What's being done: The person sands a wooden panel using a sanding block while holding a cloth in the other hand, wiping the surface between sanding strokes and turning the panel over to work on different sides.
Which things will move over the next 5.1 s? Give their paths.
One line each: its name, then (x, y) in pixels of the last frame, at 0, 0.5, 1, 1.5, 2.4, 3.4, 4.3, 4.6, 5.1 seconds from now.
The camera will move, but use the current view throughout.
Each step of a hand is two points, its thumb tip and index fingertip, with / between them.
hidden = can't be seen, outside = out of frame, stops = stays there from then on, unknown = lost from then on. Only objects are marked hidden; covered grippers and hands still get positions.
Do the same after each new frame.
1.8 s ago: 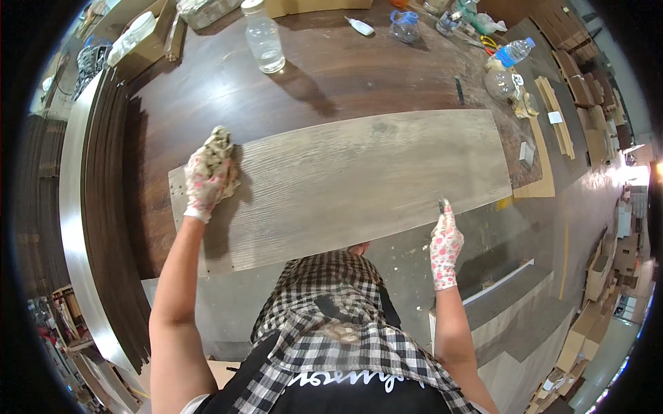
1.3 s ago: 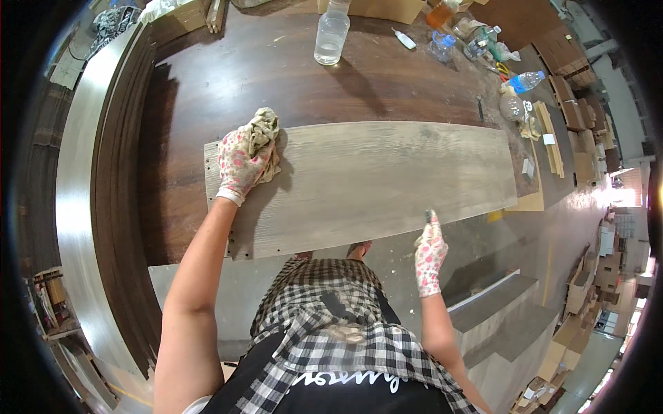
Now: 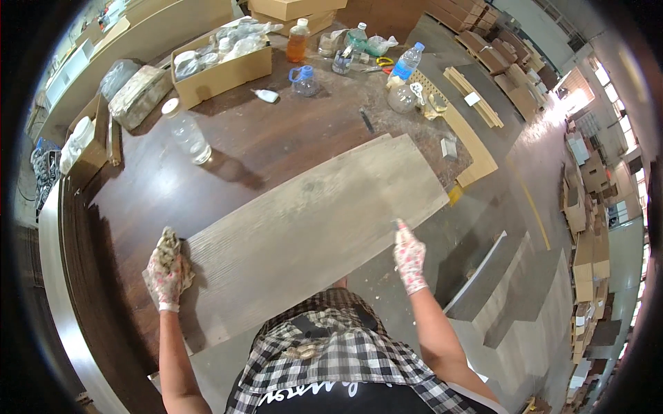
grey wood-grain panel: (306, 230) (309, 251) (304, 261) (290, 263) (301, 250) (309, 257) (306, 248) (309, 243) (306, 238)
crumpled beige cloth: (172, 257) (204, 245) (234, 233) (315, 198) (270, 215) (276, 207) (268, 212) (299, 195) (290, 196)
dark sanding block: (437, 102) (437, 102) (437, 102) (437, 102) (437, 102) (430, 114) (419, 150) (411, 139) (427, 157)
small dark scraper blade: (397, 225) (430, 149) hidden hidden hidden (411, 146) stops
left hand: (175, 255)/(164, 242) (208, 240)/(197, 225) (244, 242)/(232, 224) (319, 222)/(311, 187) (277, 227)/(264, 204) (283, 219)/(270, 199) (276, 222)/(261, 201) (305, 207)/(294, 184) (301, 205)/(288, 186)
right hand: (399, 235)/(398, 221) (433, 158)/(431, 152) (404, 153)/(405, 139) (405, 150)/(405, 138) (397, 151)/(399, 140) (424, 118)/(428, 108) (416, 158)/(415, 142) (405, 147)/(407, 132) (420, 167)/(419, 152)

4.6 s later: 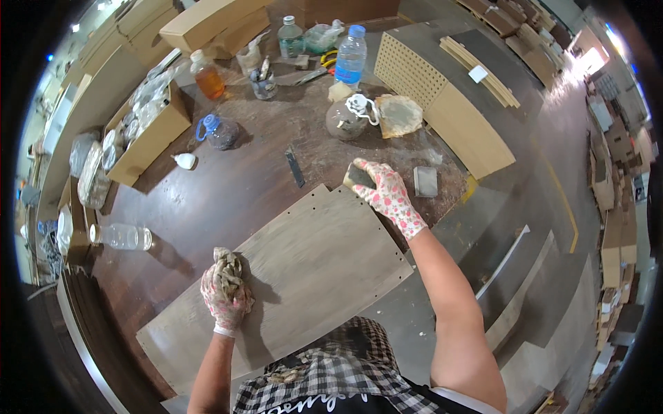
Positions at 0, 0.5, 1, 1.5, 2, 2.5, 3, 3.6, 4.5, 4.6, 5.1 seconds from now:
grey wood-grain panel: (285, 279) (291, 275) (286, 272) (288, 275) (287, 275) (287, 274) (286, 271) (290, 272) (276, 282) (273, 285) (260, 293)
crumpled beige cloth: (230, 273) (221, 276) (216, 277) (219, 277) (219, 279) (215, 273) (218, 269) (214, 279) (157, 296) (157, 301) (168, 301)
dark sanding block: (359, 177) (380, 206) (411, 257) (396, 236) (372, 202) (428, 272) (385, 303) (410, 278) (292, 362) (316, 345) (302, 352)
left hand: (240, 283)/(222, 263) (233, 284)/(218, 265) (226, 280)/(213, 263) (232, 284)/(218, 266) (233, 286)/(217, 265) (226, 279)/(216, 264) (226, 277)/(211, 261) (221, 289)/(204, 269) (161, 299)/(152, 290) (162, 302)/(156, 294) (174, 307)/(160, 296)
right hand: (355, 188)/(358, 163) (374, 219)/(374, 194) (403, 271)/(401, 244) (389, 250)/(386, 223) (365, 215)/(363, 189) (415, 281)/(428, 260) (372, 306)/(387, 290) (401, 281)/(420, 265) (294, 363)/(297, 349) (315, 342)/(328, 330) (303, 349)/(317, 337)

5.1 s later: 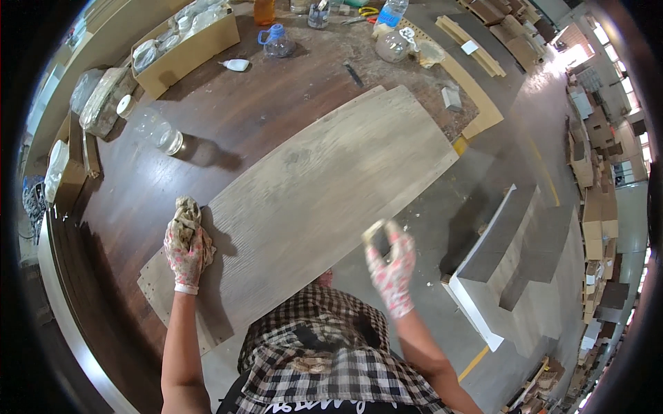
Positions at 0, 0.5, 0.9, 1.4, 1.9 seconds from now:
grey wood-grain panel: (306, 202) (296, 212) (273, 230) (262, 243) (250, 252)
crumpled beige cloth: (190, 223) (193, 219) (183, 230) (170, 246) (172, 243)
dark sanding block: (377, 238) (358, 253) (330, 273) (274, 314) (228, 348)
left hand: (196, 229)/(179, 217) (199, 225)/(187, 214) (189, 239)/(174, 223) (175, 253)/(160, 238) (181, 253)/(164, 237)
right hand: (369, 245)/(386, 223) (346, 262)/(367, 239) (317, 278)/(335, 259) (269, 320)/(278, 301) (232, 354)/(224, 337)

